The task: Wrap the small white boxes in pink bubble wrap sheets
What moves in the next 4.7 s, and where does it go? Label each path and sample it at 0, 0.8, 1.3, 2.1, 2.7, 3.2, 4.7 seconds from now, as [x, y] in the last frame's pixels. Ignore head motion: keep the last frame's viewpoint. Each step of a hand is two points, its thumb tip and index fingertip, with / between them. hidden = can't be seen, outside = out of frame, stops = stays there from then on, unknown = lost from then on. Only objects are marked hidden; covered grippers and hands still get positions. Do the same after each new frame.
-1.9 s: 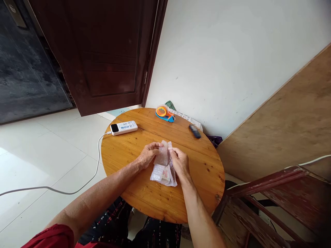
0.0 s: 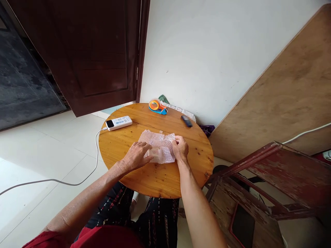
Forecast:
pink bubble wrap sheet: [158, 147] [154, 158] [154, 154] [154, 154] [154, 154] [154, 150] [154, 148]
small white box with red logo: [154, 154] [154, 154] [175, 148] [193, 153] [193, 153] [170, 143] [160, 150]
left hand: [152, 157]/[152, 151] [155, 170]/[155, 173] [159, 180]/[157, 173] [154, 161]/[154, 149] [156, 169]/[157, 155] [159, 177]/[161, 163] [157, 176]/[156, 166]
right hand: [175, 140]/[173, 137] [174, 143]/[172, 135] [178, 153]/[179, 143] [164, 155]/[163, 146] [190, 153]/[195, 145] [171, 148]/[174, 136] [165, 155]/[163, 143]

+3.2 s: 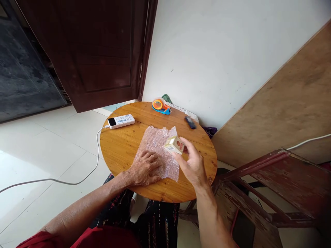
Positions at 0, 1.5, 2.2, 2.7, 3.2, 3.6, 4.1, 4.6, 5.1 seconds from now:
pink bubble wrap sheet: [158, 153] [158, 150] [162, 151] [161, 149] [167, 145] [168, 149] [166, 149] [165, 145] [161, 145]
small white box with red logo: [174, 145] [162, 152] [162, 152] [164, 151] [164, 151] [163, 156] [163, 156] hidden hidden
left hand: [160, 179]/[163, 165] [159, 178]/[158, 168] [155, 171]/[154, 173] [154, 167]/[155, 169] [159, 148]/[160, 149] [157, 153]/[158, 154] [159, 152]/[159, 153] [160, 151]/[160, 152] [148, 147]/[146, 147]
right hand: [175, 151]/[179, 139] [167, 157]/[166, 145] [166, 156]/[165, 146] [170, 161]/[169, 147] [172, 153]/[172, 155] [170, 156]/[170, 158] [170, 155]/[171, 156] [164, 160]/[160, 156] [160, 160]/[155, 153]

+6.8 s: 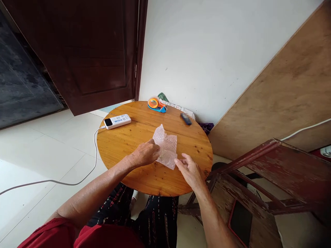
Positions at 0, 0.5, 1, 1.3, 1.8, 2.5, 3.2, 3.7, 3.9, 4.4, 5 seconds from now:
pink bubble wrap sheet: [165, 147] [165, 146] [163, 144] [162, 142] [159, 141] [159, 142] [161, 145] [160, 144] [161, 144] [161, 144] [162, 142]
left hand: [158, 153]/[156, 156] [159, 155]/[159, 153] [161, 154]/[161, 155] [161, 157]/[161, 156] [159, 160]/[161, 161] [159, 153]/[159, 154] [161, 157]/[160, 151] [163, 158]/[164, 152] stops
right hand: [176, 158]/[179, 153] [169, 152]/[174, 143] [163, 147]/[167, 140] [163, 148]/[167, 140] [163, 147]/[166, 139] [165, 149]/[162, 137] [168, 142]/[164, 140] [163, 142]/[158, 143] [168, 139]/[166, 137] [161, 136]/[163, 136] [163, 133]/[166, 134]

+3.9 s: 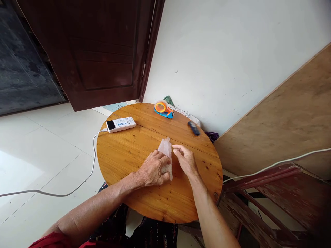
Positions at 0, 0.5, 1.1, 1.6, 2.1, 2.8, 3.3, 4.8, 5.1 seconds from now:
pink bubble wrap sheet: [165, 156] [165, 155] [167, 153] [164, 169] [163, 171] [165, 158] [165, 161] [164, 157] [164, 156]
left hand: [166, 174]/[169, 165] [167, 174]/[170, 166] [165, 173]/[167, 165] [162, 170]/[160, 154] [158, 169]/[164, 163] [164, 150]/[159, 153] [166, 162]/[165, 145] stops
right hand: [173, 150]/[171, 147] [166, 145]/[168, 146] [170, 144]/[173, 145] [170, 175]/[167, 175] [168, 172]/[164, 173] [165, 157]/[165, 147] [170, 153]/[166, 151] [166, 161]/[164, 162] [166, 162]/[163, 159]

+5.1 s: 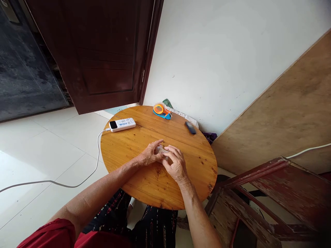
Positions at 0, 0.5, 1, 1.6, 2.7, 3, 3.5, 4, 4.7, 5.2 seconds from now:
left hand: [164, 156]/[163, 141] [163, 155]/[163, 142] [153, 146]/[154, 140] [155, 150]/[156, 144] [158, 156]/[161, 145] [158, 158]/[163, 144] [157, 162]/[165, 142] [158, 160]/[166, 144] [155, 150]/[164, 141] [156, 143]/[154, 136]
right hand: [164, 157]/[161, 155] [168, 156]/[164, 154] [176, 152]/[173, 151] [167, 159]/[165, 152] [166, 157]/[165, 158] [172, 153]/[170, 155] [174, 146]/[173, 147] [177, 130]/[175, 131] [162, 147]/[167, 151] [176, 143]/[173, 146]

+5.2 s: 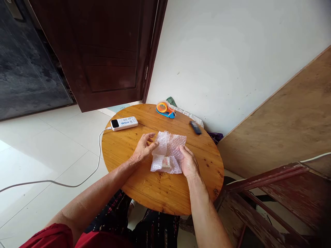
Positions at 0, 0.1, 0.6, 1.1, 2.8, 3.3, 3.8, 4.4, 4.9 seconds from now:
pink bubble wrap sheet: [168, 153] [168, 154] [167, 153] [166, 153] [160, 160] [163, 156] [158, 163] stops
small white box with red logo: [163, 163] [163, 163] [163, 163] [163, 163] [163, 163] [163, 163] [163, 163] [164, 162] [194, 159]
left hand: [158, 143]/[157, 136] [162, 146]/[157, 139] [153, 141]/[154, 143] [156, 140]/[154, 144] [155, 217]/[156, 216] [153, 160]/[157, 162] [165, 193]/[170, 185] [164, 194]/[170, 182] [164, 194]/[168, 185]
right hand: [180, 144]/[176, 147] [177, 146]/[172, 146] [180, 145]/[177, 145] [180, 145]/[178, 146] [180, 151]/[183, 143] [182, 152]/[184, 143] [182, 150]/[182, 142] [163, 165]/[159, 151] [195, 161]/[194, 151]

